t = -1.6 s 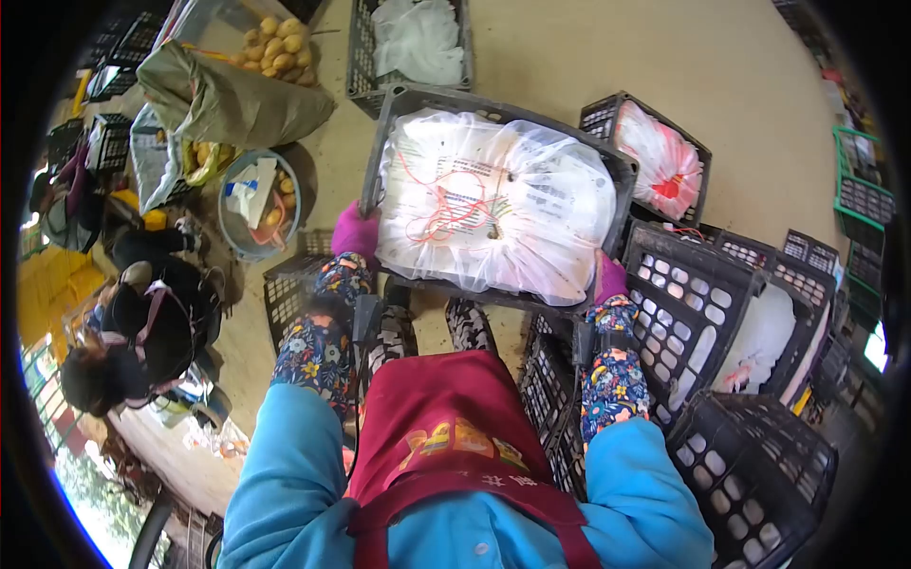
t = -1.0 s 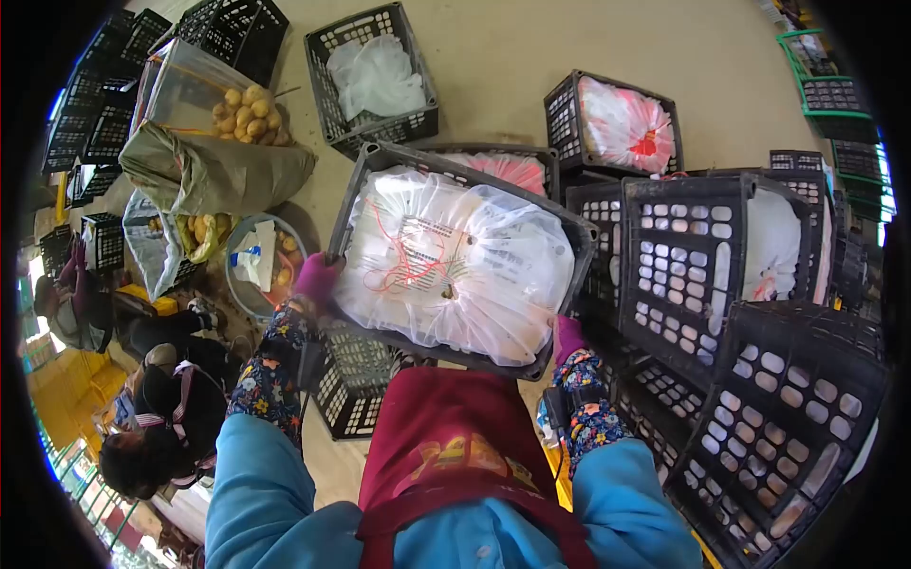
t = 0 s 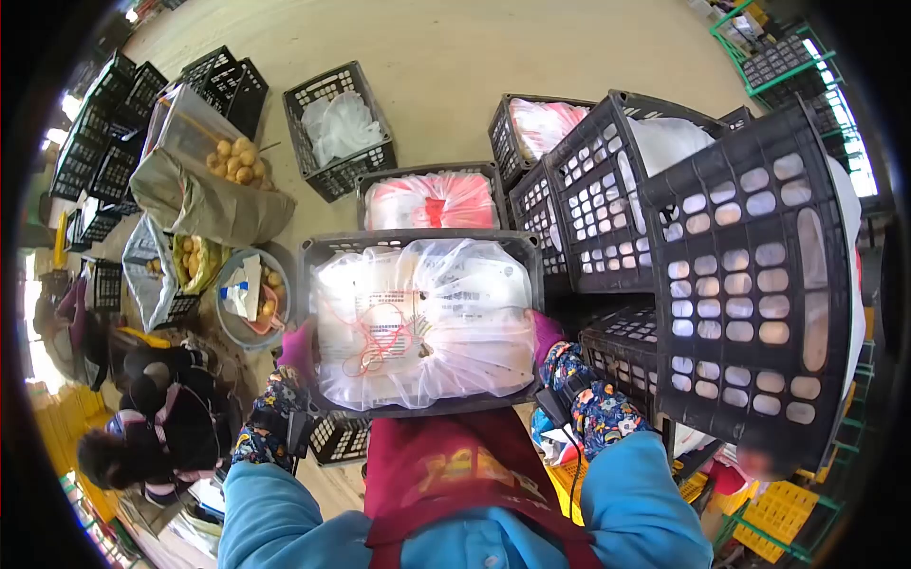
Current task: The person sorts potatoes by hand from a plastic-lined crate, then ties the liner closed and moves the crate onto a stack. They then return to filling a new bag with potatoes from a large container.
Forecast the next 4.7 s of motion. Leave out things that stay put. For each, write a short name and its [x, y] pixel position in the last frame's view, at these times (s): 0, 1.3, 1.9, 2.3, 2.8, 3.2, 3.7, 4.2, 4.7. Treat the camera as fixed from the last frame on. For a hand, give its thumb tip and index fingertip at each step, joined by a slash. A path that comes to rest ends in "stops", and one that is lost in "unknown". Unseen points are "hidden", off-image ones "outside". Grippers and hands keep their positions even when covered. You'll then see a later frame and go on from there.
black plastic crate of potatoes: [423, 321] [472, 429] [471, 425] [473, 430] [476, 452] stops
white plastic liner bag: [423, 324] [473, 430] [472, 425] [474, 430] [476, 454] [477, 450] [476, 466] stops
red drawstring: [382, 339] [449, 438] [450, 439] [450, 440] [458, 466] [457, 454] [453, 493] [471, 481] [480, 482]
left hand: [314, 314]/[315, 332] [409, 439]/[412, 441] [418, 434]/[420, 439] [417, 439]/[420, 446] [422, 460]/[424, 464] [411, 448]/[407, 452] [440, 509]/[439, 503] [458, 486]/[449, 474] [457, 474]/[456, 472]
right hand: [527, 310]/[520, 318] [536, 411]/[533, 414] [529, 407]/[535, 414] [530, 406]/[536, 405] [530, 438]/[532, 444] [533, 434]/[535, 436] [465, 481]/[464, 476] [488, 484]/[486, 480] [508, 492]/[505, 489]

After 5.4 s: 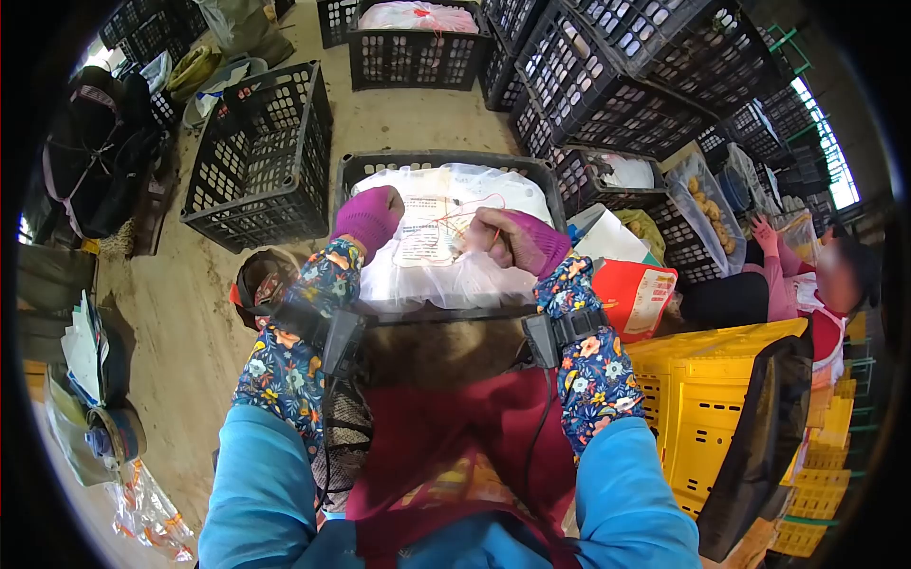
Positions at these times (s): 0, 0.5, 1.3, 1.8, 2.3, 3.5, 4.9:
red drawstring: [453, 220] [480, 217] [478, 212] [475, 204] [488, 214] [445, 226] [430, 222]
left hand: [395, 207]/[393, 212] [426, 232]/[429, 212] [428, 200]/[430, 207] [424, 197]/[423, 203] [457, 231]/[464, 205] [425, 228]/[427, 226] [425, 226]/[425, 224]
right hand: [485, 212]/[475, 234] [557, 195]/[538, 218] [565, 193]/[550, 200] [583, 169]/[566, 173] [585, 170]/[606, 155] [454, 207]/[454, 197] [436, 226]/[438, 219]

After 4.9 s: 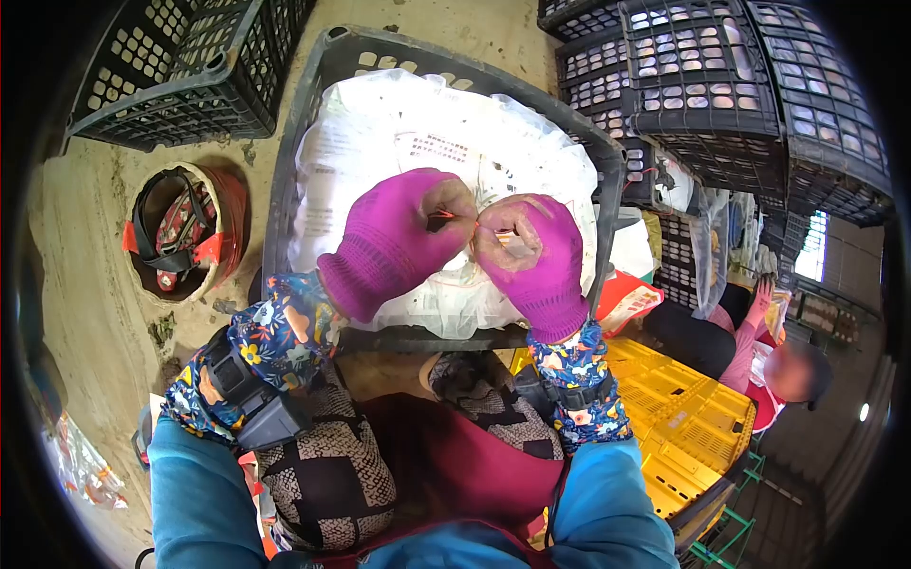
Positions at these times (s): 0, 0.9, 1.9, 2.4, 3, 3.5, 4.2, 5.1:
white plastic liner bag: [444, 199] [444, 199] [444, 199] [444, 199] [444, 199] [444, 199] [477, 209] [481, 207]
red drawstring: [473, 222] [481, 223] [495, 224] [524, 225] [519, 261] [557, 303] [596, 322] [224, 187]
left hand: [463, 228]/[461, 220] [466, 225]/[462, 218] [468, 225]/[466, 221] [510, 225]/[506, 216] [508, 244]/[498, 237] [516, 266]/[507, 264] [469, 97]/[447, 219] [172, 139]/[181, 126]
right hand: [481, 232]/[490, 223] [489, 228]/[492, 213] [513, 225]/[503, 215] [547, 223]/[545, 221] [531, 293]/[525, 246] [615, 334]/[601, 287] [702, 334]/[701, 313] [696, 314]/[705, 303]

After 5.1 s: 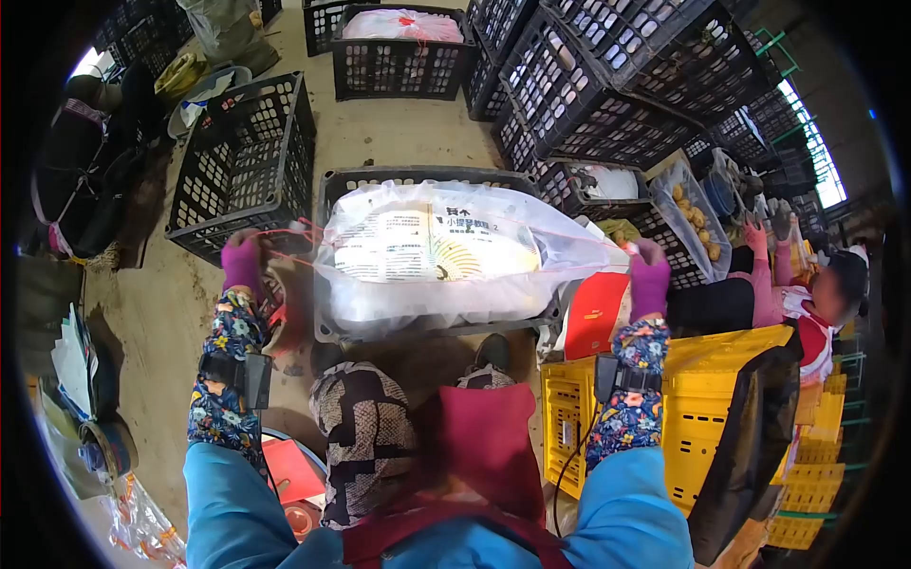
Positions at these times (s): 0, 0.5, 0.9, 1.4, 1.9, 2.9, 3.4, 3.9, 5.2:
black plastic crate of potatoes: [434, 259] [434, 259] [434, 259] [434, 259] [434, 259] [434, 259] [440, 253] [442, 270] [441, 311]
white plastic liner bag: [453, 256] [458, 254] [436, 245] [431, 255] [430, 257] [441, 260] [441, 256] [444, 273] [442, 309]
printed Suzuki paper cover: [434, 245] [434, 245] [434, 245] [434, 245] [434, 245] [434, 245] [434, 245] [434, 245] [660, 230]
left hand: [255, 236]/[258, 231] [382, 261]/[376, 248] [338, 180]/[327, 162] [327, 222]/[318, 203] [322, 343]/[319, 319] [281, 343]/[275, 331] [411, 340]/[406, 321] [407, 359]/[407, 356] [394, 395]/[393, 376]
right hand: [629, 252]/[634, 241] [454, 275]/[442, 245] [532, 175]/[540, 166] [551, 251]/[549, 236] [541, 330]/[549, 319] [564, 343]/[576, 325] [466, 328]/[468, 316] [472, 350]/[471, 347] [670, 276]/[648, 276]

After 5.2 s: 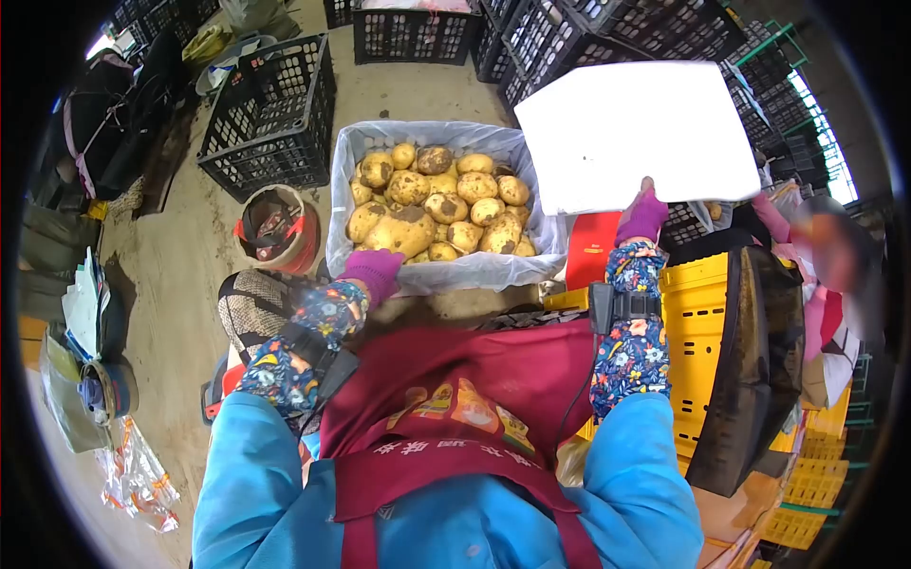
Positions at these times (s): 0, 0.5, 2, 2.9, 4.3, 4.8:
printed Suzuki paper cover: [638, 137] [624, 209] stops
large oblong potato: [400, 233] [400, 233] [453, 157] [460, 177] [640, 507] [612, 478]
left hand: [396, 280]/[397, 264] [357, 139]/[366, 139] [422, 142]/[412, 138] [407, 119]/[424, 139] [642, 362]/[630, 358] [621, 471]/[620, 471]
right hand: [653, 177]/[634, 181] [469, 202]/[476, 178] [481, 155]/[464, 155] [465, 205]/[493, 157] [640, 531]/[639, 516] [630, 495]/[628, 488]

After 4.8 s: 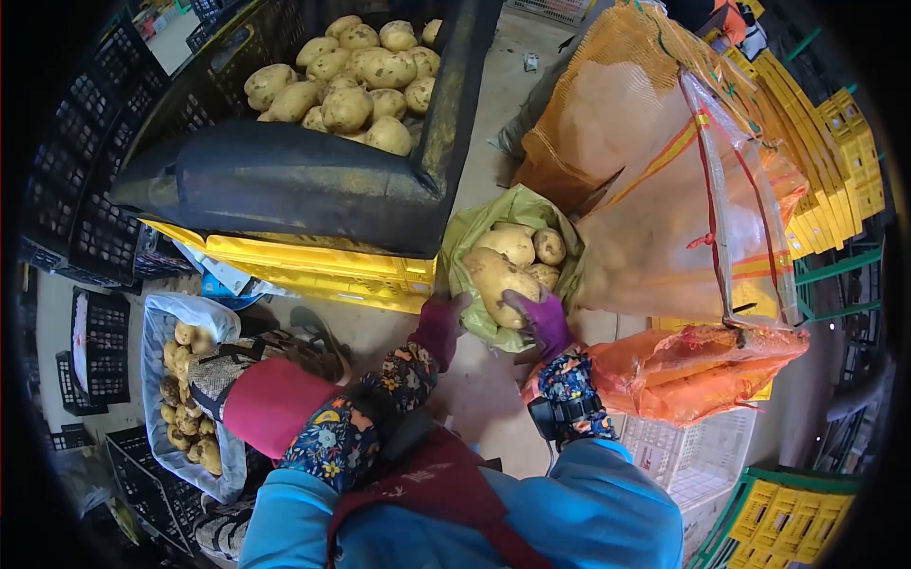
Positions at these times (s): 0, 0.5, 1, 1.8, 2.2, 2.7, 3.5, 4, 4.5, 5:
dirt-patched potato: hidden hidden [155, 374] [170, 348] [136, 388] [98, 382] hidden hidden hidden hidden
small yellow potato: hidden hidden [196, 368] [196, 368] [196, 368] [196, 368] [189, 376] [151, 415] [89, 266] hidden
green sack of potatoes: [512, 266] [507, 289] hidden hidden hidden [161, 461] hidden hidden hidden hidden
right hand: [511, 290]/[511, 278] [544, 212]/[550, 194] unknown

